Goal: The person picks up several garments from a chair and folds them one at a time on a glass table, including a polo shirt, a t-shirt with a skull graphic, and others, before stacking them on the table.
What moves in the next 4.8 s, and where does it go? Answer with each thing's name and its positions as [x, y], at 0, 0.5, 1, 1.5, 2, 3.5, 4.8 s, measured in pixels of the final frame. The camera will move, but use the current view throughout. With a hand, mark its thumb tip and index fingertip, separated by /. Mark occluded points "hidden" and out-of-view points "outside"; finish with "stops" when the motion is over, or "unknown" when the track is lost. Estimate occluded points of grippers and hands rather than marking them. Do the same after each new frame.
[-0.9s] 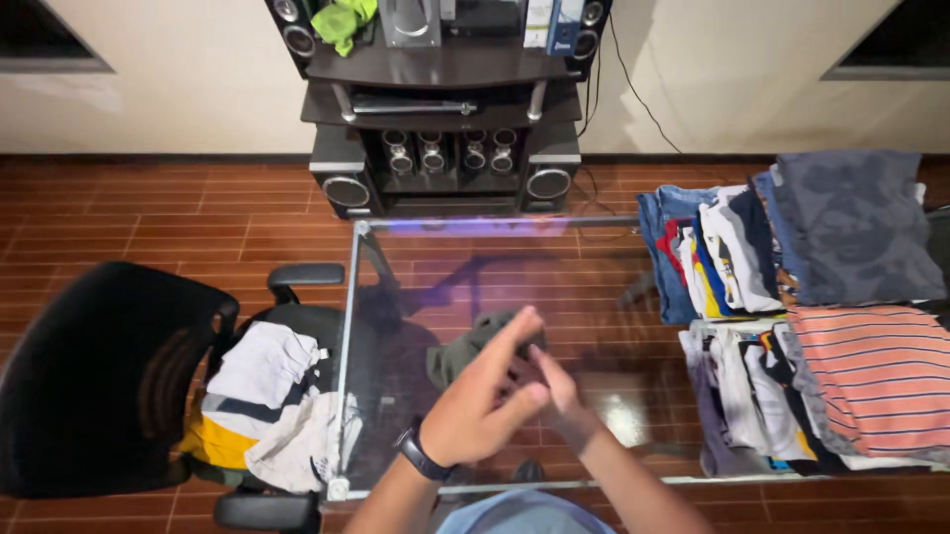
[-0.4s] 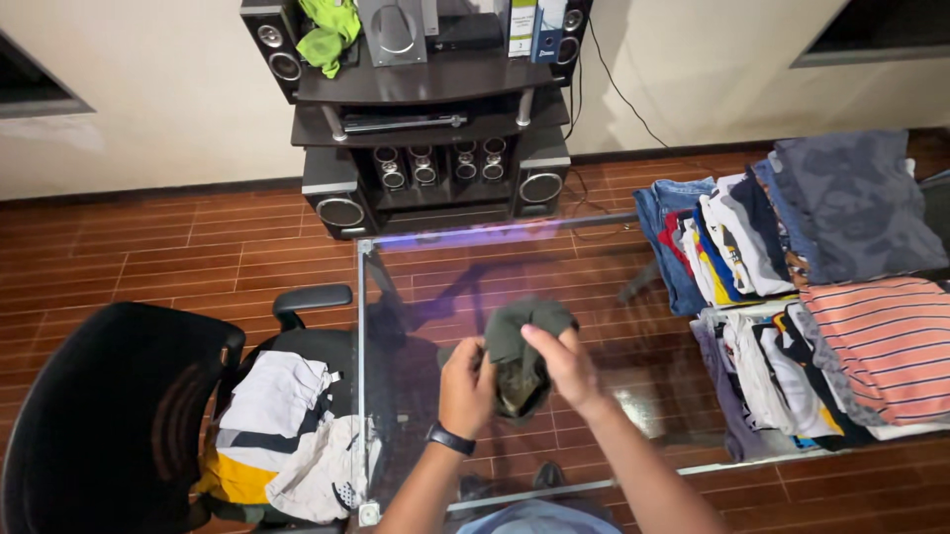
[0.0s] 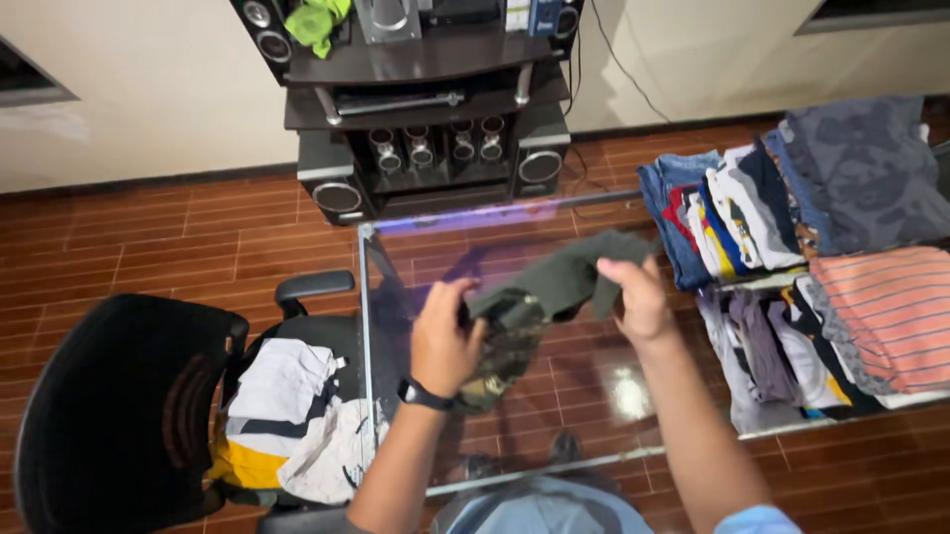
dark green t-shirt with tan print: [531, 309] [605, 284] [530, 237] [516, 201] [504, 284] [505, 281] [513, 325]
left hand: [472, 314]/[466, 279] [409, 326]/[412, 311] [373, 184]/[375, 166] [385, 293]/[393, 272] [402, 381]/[411, 373] [385, 319]/[361, 311] [388, 350]/[380, 340]
right hand: [603, 251]/[601, 226] [766, 222]/[761, 212] [679, 96]/[674, 104] [661, 236]/[662, 239] [621, 348]/[629, 349] [622, 274]/[616, 261] [617, 319]/[611, 306]

